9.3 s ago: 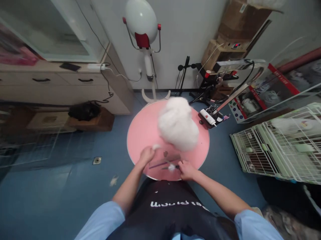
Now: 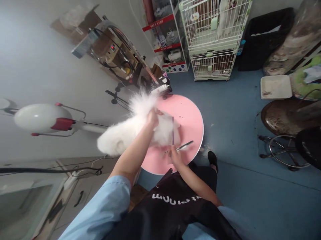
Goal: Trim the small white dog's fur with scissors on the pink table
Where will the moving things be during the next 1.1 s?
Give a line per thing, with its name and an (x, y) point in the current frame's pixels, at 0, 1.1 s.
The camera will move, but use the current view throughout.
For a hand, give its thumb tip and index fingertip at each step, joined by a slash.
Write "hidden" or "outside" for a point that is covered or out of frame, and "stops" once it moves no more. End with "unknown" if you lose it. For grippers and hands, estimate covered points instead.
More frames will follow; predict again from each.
purple grooming comb: (173, 131) (191, 140)
right hand: (173, 144)/(173, 152) (183, 148)/(184, 156)

